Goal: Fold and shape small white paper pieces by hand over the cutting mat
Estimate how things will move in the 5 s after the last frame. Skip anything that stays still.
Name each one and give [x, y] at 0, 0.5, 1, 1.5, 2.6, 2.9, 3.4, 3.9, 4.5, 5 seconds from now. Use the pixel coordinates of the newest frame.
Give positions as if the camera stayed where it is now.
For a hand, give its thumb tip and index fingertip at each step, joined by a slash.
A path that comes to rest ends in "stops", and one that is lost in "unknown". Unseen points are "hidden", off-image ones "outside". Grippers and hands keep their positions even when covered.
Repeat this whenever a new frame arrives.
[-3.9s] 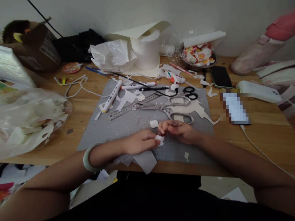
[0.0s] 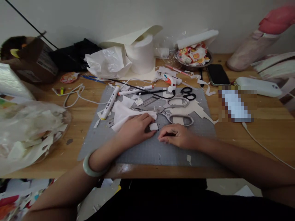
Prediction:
small white paper square: [153, 126] [160, 131] [155, 127] [156, 125] [155, 127] [158, 129] [158, 130] [161, 128] stops
left hand: [154, 133]/[153, 125] [159, 135]/[161, 129] [160, 128]/[163, 126] [159, 123]/[149, 123] [159, 127]/[154, 126] [159, 128]/[156, 127] [156, 127]/[158, 127] [159, 131]/[158, 129] stops
right hand: [159, 141]/[160, 142] [165, 126]/[164, 126] [165, 126]/[167, 127] [164, 130]/[166, 131] [163, 131]/[163, 132] [163, 132]/[162, 133] [162, 131]/[162, 132] [162, 130]/[165, 129] [163, 130]/[164, 130] [162, 131]/[162, 131]

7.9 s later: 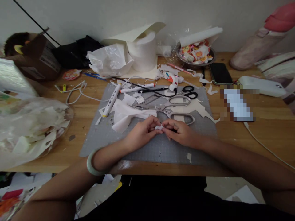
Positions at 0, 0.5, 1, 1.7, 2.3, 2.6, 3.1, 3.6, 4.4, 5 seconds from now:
white tissue sheet: [127, 115] [124, 107] [129, 105] [157, 128] [134, 129] [159, 132] [161, 135] [161, 134] [159, 138] [159, 143]
small white paper square: [159, 128] [160, 127] [161, 124] [160, 120] stops
left hand: [161, 131]/[159, 127] [155, 122]/[152, 109] [145, 120]/[144, 119] [166, 138]/[166, 133] [164, 134]/[158, 145] [166, 137]/[165, 132] [166, 134]/[168, 143] [166, 136]/[165, 143] [166, 140]/[167, 141] [164, 149]/[151, 150]
right hand: [163, 131]/[160, 129] [164, 130]/[164, 128] [168, 127]/[163, 120] [162, 134]/[162, 126] [162, 135]/[163, 133] [162, 132]/[167, 133] [166, 133]/[169, 136] [162, 139]/[166, 135] [163, 138]/[166, 136] [165, 139]/[169, 143]

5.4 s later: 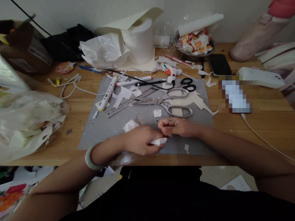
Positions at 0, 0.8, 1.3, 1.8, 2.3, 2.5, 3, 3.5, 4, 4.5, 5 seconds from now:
white tissue sheet: [158, 142] [157, 127] [160, 132] [156, 127] [156, 125] [156, 124] [157, 124] [157, 124] [156, 124] [157, 128] [157, 130]
left hand: [161, 146]/[153, 148] [160, 129]/[162, 132] [162, 135]/[162, 141] [161, 131]/[166, 126] [161, 128]/[158, 129] [162, 126]/[158, 128] [159, 125]/[158, 128] [159, 125]/[158, 128] [159, 125]/[159, 126] [162, 128]/[160, 132] [161, 129]/[161, 132]
right hand: [162, 129]/[166, 133] [161, 129]/[165, 127] [167, 128]/[167, 131] [163, 127]/[163, 126] [162, 127]/[164, 127] [161, 125]/[163, 124] [162, 124]/[161, 126] [163, 123]/[168, 124] [165, 124]/[161, 124] [160, 129]/[164, 132] [161, 131]/[165, 129]

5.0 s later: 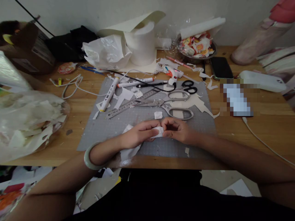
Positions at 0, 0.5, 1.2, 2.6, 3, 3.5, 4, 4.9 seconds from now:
white tissue sheet: [158, 132] [158, 131] [158, 130] [158, 131] [158, 133] [159, 132] [154, 124] [151, 120]
left hand: [162, 132]/[162, 134] [161, 132]/[161, 138] [161, 130]/[159, 137] [164, 135]/[164, 140] [165, 136]/[163, 139] [165, 137]/[164, 138] [162, 131]/[161, 129] [162, 128]/[158, 123]
right hand: [162, 134]/[166, 131] [161, 134]/[165, 136] [160, 135]/[163, 131] [164, 125]/[166, 133] [162, 127]/[166, 132] [165, 130]/[166, 132] [164, 120]/[161, 122] [161, 124]/[158, 122]

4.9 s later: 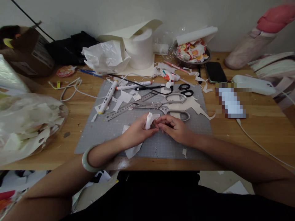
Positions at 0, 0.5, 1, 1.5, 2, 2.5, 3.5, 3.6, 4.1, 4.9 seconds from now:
white tissue sheet: [148, 122] [147, 120] [148, 120] [156, 128] [155, 130] [156, 129] [155, 133] [157, 137] stops
left hand: [159, 130]/[156, 125] [159, 128]/[155, 125] [160, 130]/[154, 124] [160, 132]/[159, 134] [160, 134]/[160, 130] [159, 133]/[160, 132] [161, 138]/[159, 140] [161, 142]/[159, 145] [158, 133]/[156, 140] [161, 136]/[160, 141]
right hand: [159, 126]/[156, 124] [162, 128]/[159, 127] [161, 129]/[159, 132] [162, 129]/[163, 131] [159, 128]/[160, 128] [160, 129]/[161, 122] [160, 132]/[163, 136] [160, 134]/[165, 137] [160, 134]/[163, 132] [161, 131]/[166, 134]

